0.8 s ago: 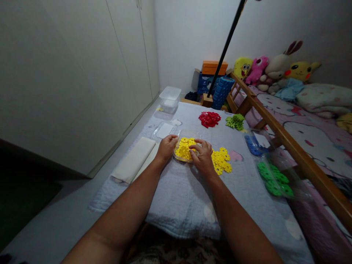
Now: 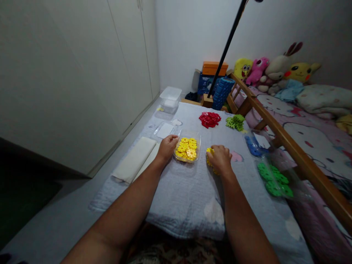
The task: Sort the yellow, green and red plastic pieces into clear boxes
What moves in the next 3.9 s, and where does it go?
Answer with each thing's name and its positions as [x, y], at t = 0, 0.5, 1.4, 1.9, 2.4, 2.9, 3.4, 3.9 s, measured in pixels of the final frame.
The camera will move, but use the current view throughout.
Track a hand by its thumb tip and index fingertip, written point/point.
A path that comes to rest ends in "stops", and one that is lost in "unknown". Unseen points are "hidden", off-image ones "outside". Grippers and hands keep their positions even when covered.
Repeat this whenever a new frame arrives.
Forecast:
yellow flower-shaped plastic piece: hidden hidden hidden hidden hidden hidden [205, 152] [206, 143]
right hand: [209, 152]/[210, 149] [207, 153]/[206, 150] [207, 152]/[205, 151] [207, 151]/[205, 151] [208, 151]/[205, 151] [209, 151]/[207, 149] [207, 152]/[206, 153] [208, 144]/[210, 144]

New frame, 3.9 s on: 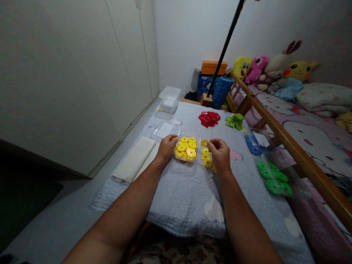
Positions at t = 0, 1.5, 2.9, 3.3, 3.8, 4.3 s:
yellow flower-shaped plastic piece: hidden hidden [205, 157] [205, 157] [200, 141] [194, 143]
right hand: [208, 143]/[209, 144] [209, 149]/[209, 150] [205, 157]/[206, 155] [208, 155]/[206, 155] [206, 144]/[205, 145] [193, 141]/[190, 141]

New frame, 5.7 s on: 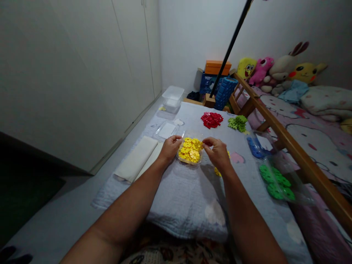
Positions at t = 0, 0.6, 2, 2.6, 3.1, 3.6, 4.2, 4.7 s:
yellow flower-shaped plastic piece: hidden hidden hidden hidden [224, 152] [217, 146] [193, 141] hidden
right hand: [204, 145]/[201, 144] [224, 145]/[222, 145] [207, 149]/[207, 149] [215, 149]/[212, 147] [225, 153]/[223, 150] [219, 146]/[220, 146] [196, 141]/[192, 140] [223, 154]/[222, 152]

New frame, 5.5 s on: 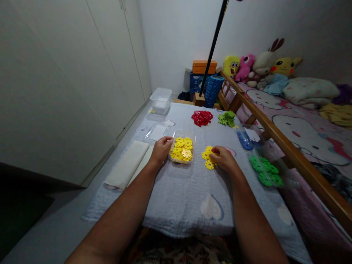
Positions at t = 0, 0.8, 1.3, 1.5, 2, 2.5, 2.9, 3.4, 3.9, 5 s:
yellow flower-shaped plastic piece: [210, 152] [194, 143] hidden hidden hidden hidden hidden hidden hidden hidden
yellow flower-shaped plastic piece: hidden hidden hidden hidden [209, 149] [208, 148] [208, 143] [189, 146] hidden hidden
right hand: [210, 155]/[210, 154] [198, 144]/[197, 146] [197, 143]/[195, 140] [211, 144]/[209, 142] [210, 151]/[210, 148] [211, 149]/[210, 149] [211, 144]/[212, 145] [192, 148]/[191, 147] [200, 143]/[197, 142] [204, 142]/[204, 144]

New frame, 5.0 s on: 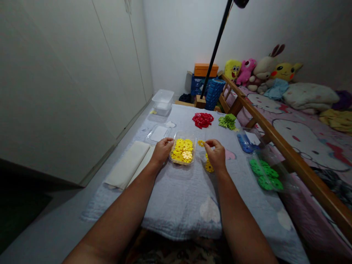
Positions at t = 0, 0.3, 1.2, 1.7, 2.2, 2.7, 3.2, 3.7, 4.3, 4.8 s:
yellow flower-shaped plastic piece: [201, 143] [193, 142] hidden hidden hidden hidden hidden hidden hidden hidden
yellow flower-shaped plastic piece: hidden hidden hidden hidden hidden [205, 155] [203, 157] [202, 149] [187, 153] [187, 155]
right hand: [205, 144]/[204, 146] [198, 144]/[197, 145] [203, 144]/[201, 143] [204, 153]/[204, 149] [207, 153]/[208, 150] [208, 152]/[205, 151] [203, 156]/[202, 154] [202, 148]/[204, 149] [188, 151]/[187, 150] [197, 147]/[195, 146]

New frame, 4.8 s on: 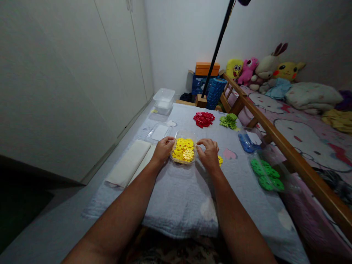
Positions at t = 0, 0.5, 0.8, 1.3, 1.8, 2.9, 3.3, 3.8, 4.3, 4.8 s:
yellow flower-shaped plastic piece: hidden hidden [209, 154] [203, 150] [203, 153] [195, 143] [189, 143] hidden hidden hidden
small bunch of yellow plastic pieces: [219, 161] [219, 161] [219, 161] [219, 161] [219, 161] [219, 161] [219, 161] [219, 161] [208, 165] [204, 153]
right hand: [198, 147]/[196, 145] [208, 156]/[210, 152] [209, 156]/[208, 153] [202, 152]/[202, 146] [205, 153]/[201, 150] [198, 141]/[198, 142] [195, 142]/[192, 140] [208, 152]/[210, 146] [201, 163]/[204, 153] [204, 146]/[203, 143]

